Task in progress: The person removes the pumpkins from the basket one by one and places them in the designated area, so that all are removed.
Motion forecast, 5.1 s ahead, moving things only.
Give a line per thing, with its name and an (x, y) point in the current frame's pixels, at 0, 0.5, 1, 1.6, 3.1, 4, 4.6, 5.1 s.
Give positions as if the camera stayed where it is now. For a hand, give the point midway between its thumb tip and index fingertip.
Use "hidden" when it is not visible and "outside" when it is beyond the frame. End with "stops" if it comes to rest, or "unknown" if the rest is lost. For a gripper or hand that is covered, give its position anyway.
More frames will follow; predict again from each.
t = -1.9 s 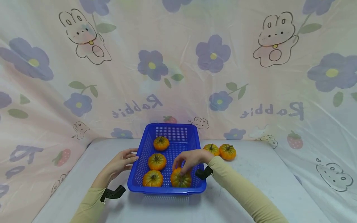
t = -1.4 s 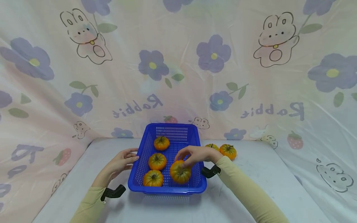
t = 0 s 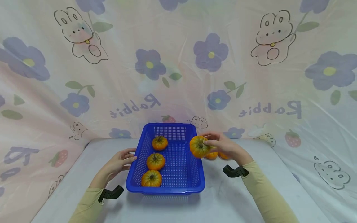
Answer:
small orange pumpkin: (200, 147) (212, 143) (222, 144) (234, 143) (244, 149) stops
right hand: (204, 140) (217, 138) (229, 139) (243, 139) (256, 149) (253, 150) (253, 151) (256, 151)

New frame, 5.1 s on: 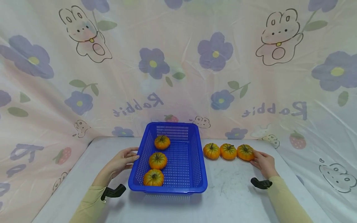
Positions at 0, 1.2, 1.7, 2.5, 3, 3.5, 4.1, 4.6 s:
right hand: (260, 153) (245, 138) (222, 135) (189, 140) (172, 151) (167, 159) (161, 166) (158, 168)

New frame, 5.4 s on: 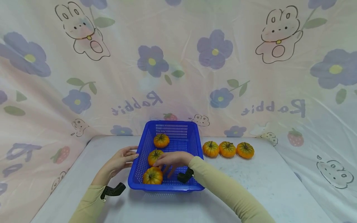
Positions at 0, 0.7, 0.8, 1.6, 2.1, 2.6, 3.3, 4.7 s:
small orange pumpkin: (153, 177) (152, 177) (152, 177) (156, 170) (159, 162) (170, 153) (192, 149) (218, 164)
right hand: (155, 167) (154, 171) (154, 172) (157, 165) (164, 157) (175, 149) (199, 144) (227, 161)

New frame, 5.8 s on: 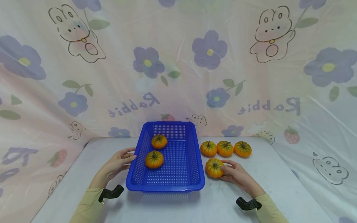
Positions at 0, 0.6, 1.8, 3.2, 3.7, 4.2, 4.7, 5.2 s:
right hand: (223, 165) (224, 165) (227, 164) (195, 137) (175, 140) (168, 143) (164, 145) (161, 148)

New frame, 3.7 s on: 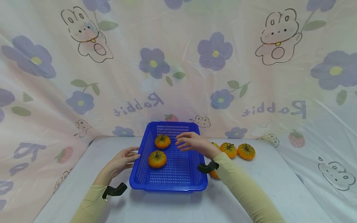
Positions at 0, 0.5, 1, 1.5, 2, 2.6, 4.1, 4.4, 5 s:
small orange pumpkin: (157, 159) (157, 159) (157, 159) (157, 159) (157, 159) (157, 160) (160, 150) (164, 148) (180, 147)
right hand: (178, 140) (171, 143) (167, 144) (164, 148) (163, 151) (162, 155) (165, 145) (169, 144) (184, 141)

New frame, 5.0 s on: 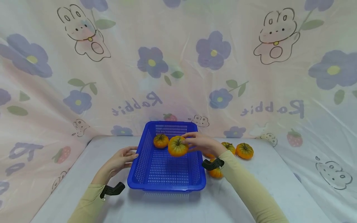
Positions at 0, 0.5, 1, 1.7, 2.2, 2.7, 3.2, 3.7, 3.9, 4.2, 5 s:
small orange pumpkin: (178, 147) (196, 146) (212, 151) (230, 161) (235, 165) (237, 168) stops
right hand: (183, 141) (202, 141) (219, 147) (238, 157) (244, 162) (246, 164) (244, 165) (244, 165) (244, 165) (247, 163) (229, 138)

